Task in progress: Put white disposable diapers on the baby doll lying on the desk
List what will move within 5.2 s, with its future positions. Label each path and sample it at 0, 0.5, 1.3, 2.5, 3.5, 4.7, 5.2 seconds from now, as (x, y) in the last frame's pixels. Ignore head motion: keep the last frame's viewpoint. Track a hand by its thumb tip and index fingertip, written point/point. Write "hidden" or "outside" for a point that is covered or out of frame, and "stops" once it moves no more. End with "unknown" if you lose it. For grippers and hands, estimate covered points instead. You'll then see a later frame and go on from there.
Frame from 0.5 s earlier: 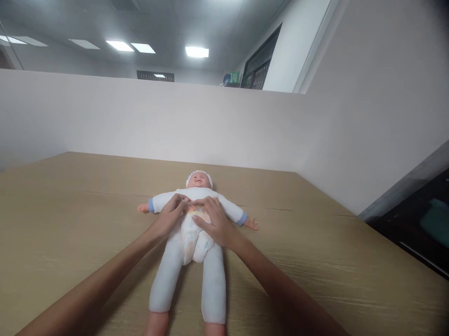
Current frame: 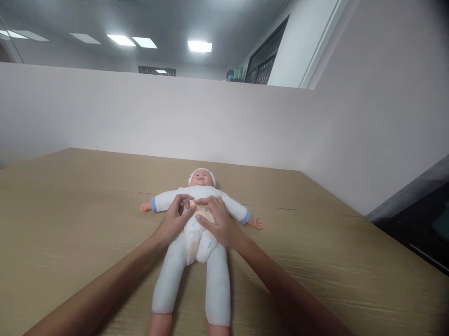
left hand: (196, 205)/(193, 199) (187, 219)/(186, 223) (192, 257)/(179, 263) (184, 260)/(176, 254) (184, 256)/(173, 249) (184, 255)/(180, 248) (183, 253)/(180, 253)
right hand: (198, 215)/(195, 204) (202, 242)/(197, 235) (207, 266)/(209, 264) (220, 271)/(222, 261) (213, 270)/(219, 270) (209, 260)/(214, 262) (212, 259)/(217, 265)

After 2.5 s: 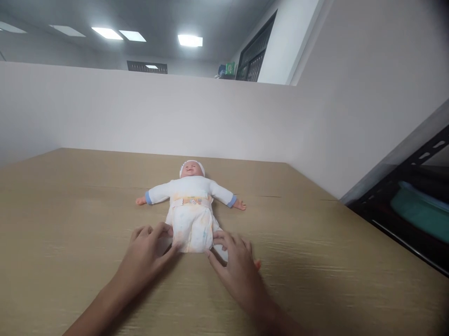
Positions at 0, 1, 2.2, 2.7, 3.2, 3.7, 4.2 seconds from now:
left hand: (178, 242)/(171, 238) (178, 238)/(169, 235) (179, 237)/(175, 233) (177, 236)/(175, 237) (178, 246)/(175, 249) (179, 237)/(174, 241) (179, 227)/(175, 233)
right hand: (211, 250)/(212, 241) (205, 250)/(210, 248) (201, 241)/(206, 242) (203, 240)/(208, 244) (202, 248)/(209, 252) (205, 240)/(211, 245) (205, 229)/(210, 234)

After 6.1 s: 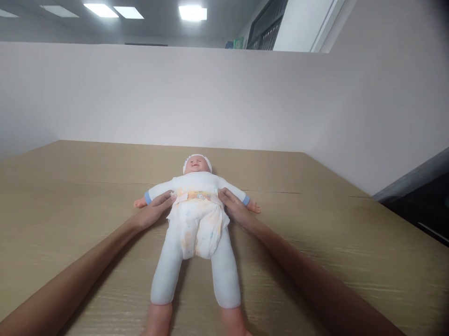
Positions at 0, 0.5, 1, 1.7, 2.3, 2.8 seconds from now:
left hand: (179, 198)/(182, 202) (175, 204)/(178, 207) (175, 201)/(180, 194) (176, 201)/(177, 204) (184, 257)/(176, 253) (182, 250)/(171, 249)
right hand: (218, 191)/(221, 201) (221, 203)/(220, 209) (223, 199)/(215, 200) (221, 202)/(221, 207) (219, 269)/(216, 275) (199, 260)/(205, 253)

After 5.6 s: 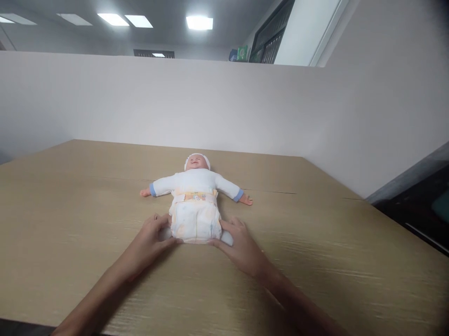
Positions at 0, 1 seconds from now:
left hand: (180, 237)/(178, 230) (166, 236)/(163, 233)
right hand: (209, 239)/(215, 236) (222, 250)/(225, 236)

